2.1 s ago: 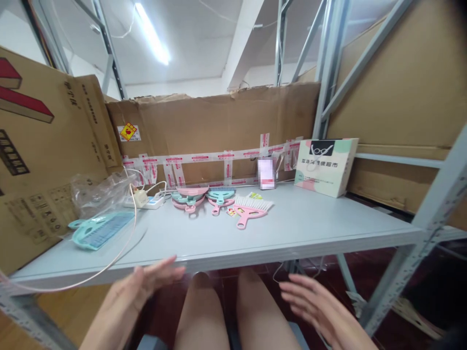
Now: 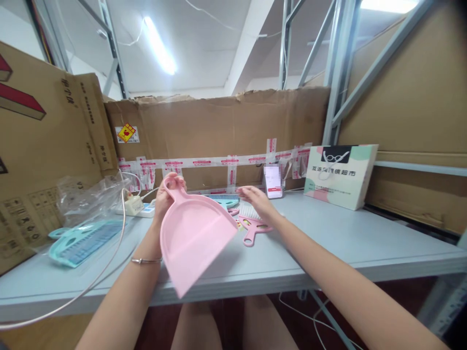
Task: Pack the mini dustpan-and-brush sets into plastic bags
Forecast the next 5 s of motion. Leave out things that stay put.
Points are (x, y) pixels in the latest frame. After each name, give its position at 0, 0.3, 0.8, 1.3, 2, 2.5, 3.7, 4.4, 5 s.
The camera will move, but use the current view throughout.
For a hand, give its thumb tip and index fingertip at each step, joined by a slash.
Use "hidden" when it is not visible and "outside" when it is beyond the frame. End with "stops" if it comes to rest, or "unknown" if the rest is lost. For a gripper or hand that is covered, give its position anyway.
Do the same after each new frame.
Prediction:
pink dustpan: (194, 236) (196, 244) (219, 220) (214, 218) (220, 229) (204, 230) (226, 234) (226, 237) (218, 229)
pink brush with white bristles: (255, 220) (255, 220) (255, 220) (257, 222) (263, 197) (230, 228) (224, 226) (225, 228) (217, 222)
left hand: (176, 178)/(180, 175) (197, 186)/(199, 181) (209, 204)/(212, 198) (202, 204)/(209, 198) (205, 216)/(218, 203) (212, 211)/(212, 212) (214, 209)/(211, 220) (216, 215)/(215, 221) (207, 203)/(205, 216)
right hand: (243, 187)/(239, 189) (211, 220)/(209, 219) (232, 204)/(233, 209) (271, 235)/(262, 234) (281, 188)/(279, 189) (237, 209)/(239, 214) (219, 208)/(222, 211) (219, 207)/(224, 212) (221, 206)/(224, 203)

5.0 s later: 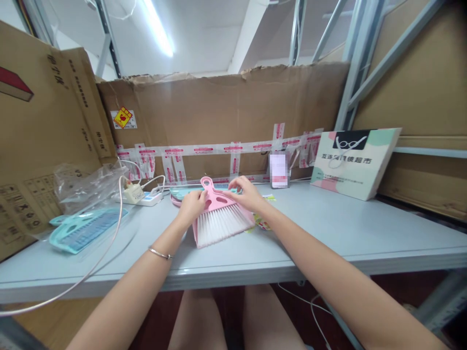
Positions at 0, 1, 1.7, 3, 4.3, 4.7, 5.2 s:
pink dustpan: (220, 218) (204, 218) (193, 211) (204, 214) (219, 223) (220, 223) (207, 218)
pink brush with white bristles: (218, 211) (209, 214) (216, 204) (206, 211) (218, 213) (220, 214) (206, 210)
yellow-green paper label: hidden hidden (253, 208) (253, 208) (253, 208) (253, 208) (253, 222)
left hand: (208, 191)/(206, 204) (196, 168)/(202, 180) (172, 166)/(182, 182) (210, 186)/(200, 197) (212, 195)/(211, 201) (213, 194)/(212, 201) (204, 191)/(197, 202)
right hand: (223, 194)/(226, 192) (204, 213)/(210, 202) (209, 208)/(216, 196) (202, 207)/(212, 196) (210, 188)/(215, 194) (211, 188)/(216, 196) (254, 216)/(254, 204)

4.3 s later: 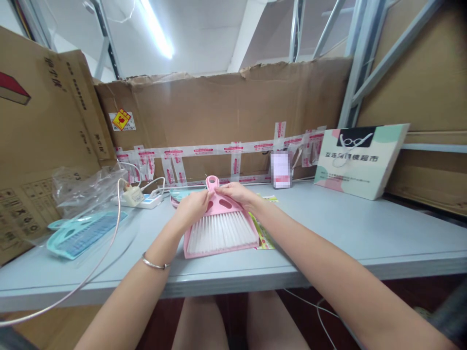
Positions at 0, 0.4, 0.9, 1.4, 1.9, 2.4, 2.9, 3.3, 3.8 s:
pink dustpan: (220, 226) (221, 226) (207, 221) (219, 222) (210, 197) (211, 195) (214, 189) (207, 199) (212, 196)
pink brush with white bristles: (219, 216) (220, 217) (206, 213) (218, 214) (208, 191) (209, 189) (209, 183) (203, 194) (207, 191)
yellow-green paper label: (263, 233) (263, 233) (255, 225) (254, 192) (216, 206) (218, 203) (221, 194) (220, 201) (223, 197)
left hand: (211, 197)/(211, 203) (212, 196)/(213, 203) (203, 193)/(196, 204) (213, 207)/(210, 208) (203, 183)/(207, 184) (213, 201)/(210, 182) (213, 193)/(202, 177) (144, 158)/(137, 152) (135, 161)/(139, 165)
right hand: (209, 190)/(215, 196) (210, 190)/(216, 198) (256, 218)/(256, 206) (251, 184)/(259, 184) (224, 199)/(229, 194) (227, 194)/(234, 189) (221, 192)/(219, 190) (219, 200)/(215, 195) (222, 197)/(220, 191)

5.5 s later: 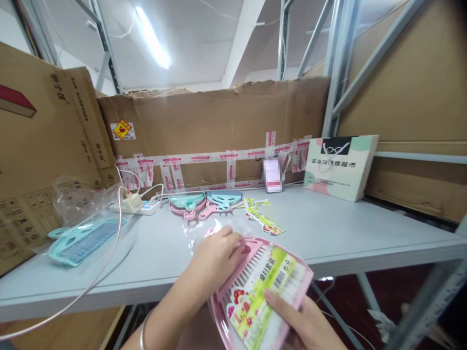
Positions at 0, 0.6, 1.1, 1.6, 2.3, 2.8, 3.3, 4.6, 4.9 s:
pink dustpan: hidden (231, 221) (224, 192) (219, 193) (210, 191) (210, 191) (210, 187) (211, 194) (207, 196)
pink brush with white bristles: hidden (228, 214) (222, 186) (217, 189) (210, 187) (208, 186) (209, 183) (210, 190) (206, 191)
yellow-green paper label: hidden (247, 227) (226, 199) (225, 196) (214, 192) (214, 195) (213, 191) (213, 197) (205, 197)
clear plastic bag: (219, 245) (225, 215) (220, 186) (213, 191) (210, 190) (210, 191) (210, 188) (211, 194) (207, 198)
left hand: (242, 245)/(243, 250) (230, 230)/(235, 231) (192, 174)/(193, 176) (212, 200)/(213, 202) (201, 196)/(201, 196) (205, 205)/(207, 197) (200, 203)/(202, 194) stops

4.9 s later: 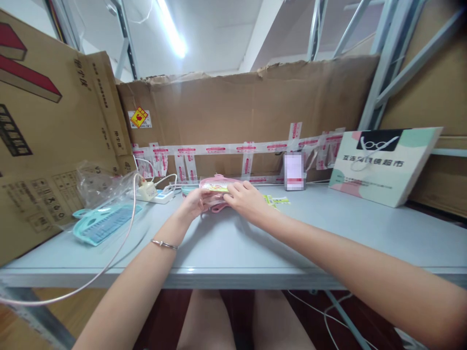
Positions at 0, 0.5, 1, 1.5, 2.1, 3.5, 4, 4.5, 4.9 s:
pink dustpan: (221, 188) (229, 189) (233, 185) (232, 184) (247, 180) (245, 194) (327, 191) (331, 199) (334, 205)
pink brush with white bristles: (221, 183) (230, 184) (235, 180) (233, 180) (250, 176) (246, 189) (324, 187) (327, 195) (330, 200)
yellow-green paper label: (219, 189) (233, 193) (236, 188) (235, 185) (247, 185) (246, 209) (332, 202) (336, 207) (339, 210)
clear plastic bag: (221, 190) (229, 192) (235, 191) (234, 191) (245, 182) (243, 197) (329, 197) (332, 203) (335, 208)
teal dustpan: hidden hidden hidden hidden hidden hidden (190, 190) (207, 193) (205, 192)
left hand: (211, 193)/(217, 189) (216, 194)/(223, 191) (215, 193)/(221, 188) (216, 191)/(223, 186) (231, 196)/(230, 182) (235, 209)/(236, 209) (204, 180)/(209, 182) (202, 193)/(204, 190) (193, 188)/(196, 185)
right hand: (228, 198)/(228, 200) (251, 208)/(247, 214) (252, 194)/(261, 178) (259, 218)/(256, 177) (262, 193)/(255, 192) unknown

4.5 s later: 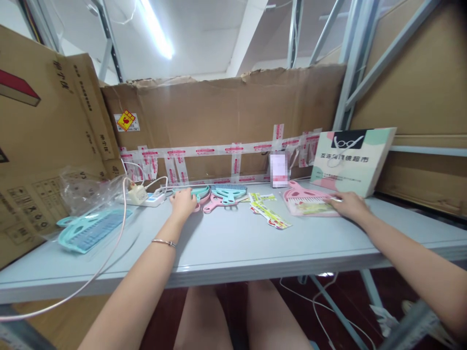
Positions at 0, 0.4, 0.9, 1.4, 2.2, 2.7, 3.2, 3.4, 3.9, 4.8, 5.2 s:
teal dustpan: (198, 193) (196, 193) (211, 223) (214, 233) (223, 224) (221, 222) (226, 221) (226, 220) (230, 227) (227, 223) (224, 221)
teal brush with blue bristles: (229, 193) (229, 193) (229, 193) (229, 193) (231, 193) (243, 186) (222, 212) (222, 211) (226, 218) (224, 214) (221, 212)
yellow-green paper label: (271, 217) (271, 217) (271, 217) (271, 217) (271, 217) (271, 217) hidden hidden hidden (273, 217) (268, 203)
left hand: (194, 194)/(195, 192) (184, 189)/(188, 187) (176, 171)/(173, 175) (194, 174)/(190, 180) (220, 206)/(221, 202) (213, 191)/(216, 197) (220, 199)/(223, 197) (221, 199)/(222, 197) (223, 203)/(221, 210) (219, 200)/(211, 210) (217, 197)/(211, 208)

